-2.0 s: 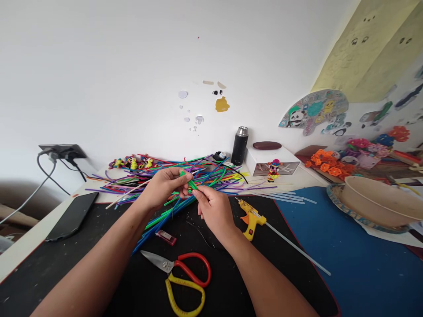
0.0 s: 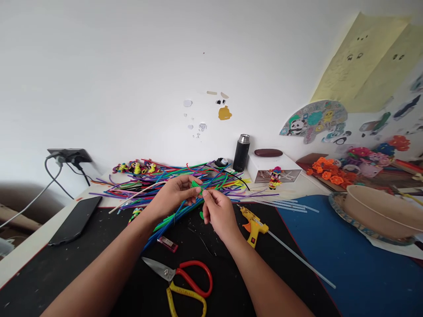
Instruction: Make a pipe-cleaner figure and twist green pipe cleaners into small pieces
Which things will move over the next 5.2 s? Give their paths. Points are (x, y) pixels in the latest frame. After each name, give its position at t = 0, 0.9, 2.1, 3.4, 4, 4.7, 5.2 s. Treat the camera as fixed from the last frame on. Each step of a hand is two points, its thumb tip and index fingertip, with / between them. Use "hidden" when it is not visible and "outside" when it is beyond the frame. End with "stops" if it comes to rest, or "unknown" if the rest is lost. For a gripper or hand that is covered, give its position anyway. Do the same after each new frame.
left hand: (206, 189)/(201, 186) (199, 180)/(198, 191) (202, 191)/(199, 192) (206, 194)/(196, 196) (204, 190)/(196, 193) (195, 178)/(186, 182) (195, 181)/(185, 183)

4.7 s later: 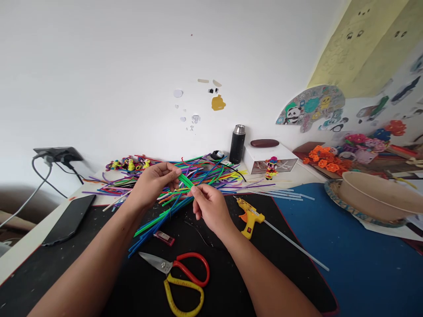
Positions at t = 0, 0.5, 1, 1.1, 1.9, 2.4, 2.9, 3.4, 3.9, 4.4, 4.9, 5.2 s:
folded green pipe cleaner: (187, 182) (186, 183) (186, 186) (186, 185) (190, 180) (189, 180) (189, 181) (188, 182) (186, 188) (184, 190) (187, 190) (187, 185)
left hand: (186, 172)/(178, 176) (186, 174)/(177, 177) (185, 175)/(178, 178) (186, 175)/(178, 178) (195, 186)/(188, 190) (195, 186)/(187, 190) (195, 187)/(185, 190) (194, 186)/(184, 190) (192, 187)/(184, 192) (191, 184)/(183, 189) (192, 183)/(186, 185) (193, 181)/(184, 185)
right hand: (191, 185)/(188, 196) (189, 187)/(188, 198) (191, 186)/(192, 195) (191, 187)/(192, 196) (191, 187)/(192, 195) (190, 188)/(191, 197) (190, 190)/(190, 200) (189, 192)/(189, 200) (183, 198)/(184, 206) (182, 197)/(183, 204) (188, 187)/(190, 199) (187, 188)/(186, 200)

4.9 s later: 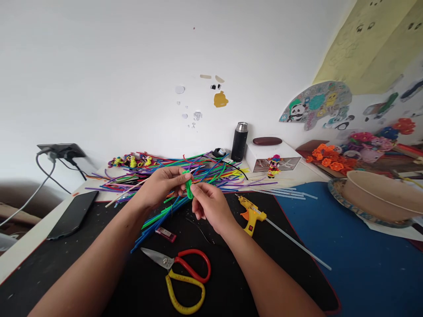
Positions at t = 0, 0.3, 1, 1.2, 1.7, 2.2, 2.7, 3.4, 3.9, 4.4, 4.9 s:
left hand: (194, 181)/(188, 183) (195, 178)/(186, 182) (195, 174)/(186, 179) (195, 174)/(187, 179) (196, 175)/(187, 181) (196, 175)/(187, 181) (196, 175)/(187, 181) (192, 175)/(187, 181) (190, 180)/(191, 182) (189, 181)/(192, 178) (187, 188)/(190, 188)
right hand: (190, 184)/(191, 196) (189, 185)/(188, 197) (188, 190)/(191, 203) (189, 190)/(192, 204) (189, 191)/(189, 202) (187, 191)/(190, 203) (188, 191)/(191, 207) (190, 184)/(183, 198) (198, 176)/(186, 199) (196, 178)/(194, 196) (192, 182)/(194, 199)

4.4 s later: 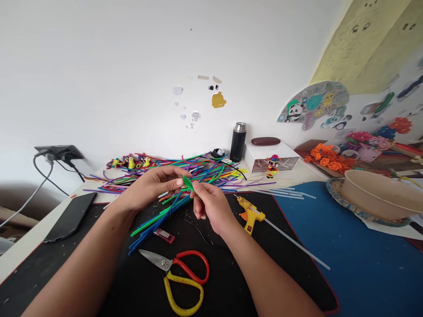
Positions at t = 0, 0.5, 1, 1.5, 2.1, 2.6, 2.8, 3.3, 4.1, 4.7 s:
left hand: (186, 182)/(190, 178) (185, 189)/(188, 189) (186, 190)/(196, 190) (184, 189)/(187, 191) (186, 188)/(187, 194) (190, 185)/(190, 183) (190, 182)/(187, 186) (192, 183)/(185, 187) (197, 181)/(189, 187) (193, 182)/(191, 185)
right hand: (193, 179)/(192, 197) (190, 183)/(192, 200) (190, 182)/(192, 200) (189, 184)/(190, 201) (189, 189)/(189, 205) (193, 185)/(196, 200) (192, 183)/(196, 201) (198, 177)/(196, 192) (194, 180)/(198, 193) (192, 182)/(198, 193)

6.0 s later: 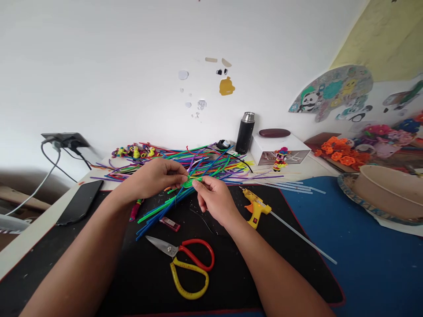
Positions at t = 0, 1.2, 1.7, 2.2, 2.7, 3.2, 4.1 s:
folded green pipe cleaner: (190, 181) (203, 172) (203, 173) (204, 175) (204, 175) (203, 171) (199, 177)
left hand: (189, 179)/(184, 184) (202, 173)/(196, 166) (202, 174)/(203, 172) (198, 173)/(202, 174) (200, 175)/(205, 173) (198, 170)/(199, 170) (191, 175)/(197, 179)
right hand: (193, 179)/(198, 193) (204, 169)/(212, 185) (205, 167)/(212, 184) (204, 169)/(211, 185) (205, 168)/(203, 179) (206, 166)/(204, 177) (198, 176)/(195, 185)

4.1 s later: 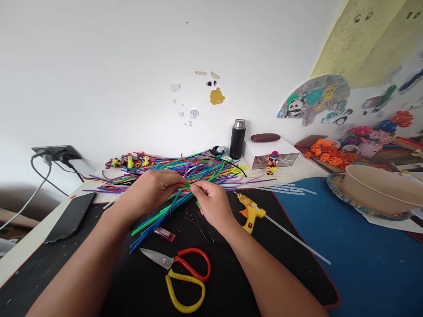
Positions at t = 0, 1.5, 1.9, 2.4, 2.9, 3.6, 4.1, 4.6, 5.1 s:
left hand: (183, 184)/(190, 188) (189, 181)/(186, 184) (188, 187)/(186, 187) (182, 189)/(183, 193) (185, 193)/(187, 192) (198, 182)/(196, 179) (197, 186)/(192, 188) (198, 182)/(193, 181) (195, 187)/(187, 188)
right hand: (191, 185)/(188, 194) (192, 182)/(192, 186) (191, 182)/(192, 188) (189, 187)/(190, 193) (189, 187)/(190, 193) (198, 175)/(200, 185) (194, 179)/(196, 187) (195, 180)/(197, 186) (191, 186)/(192, 190)

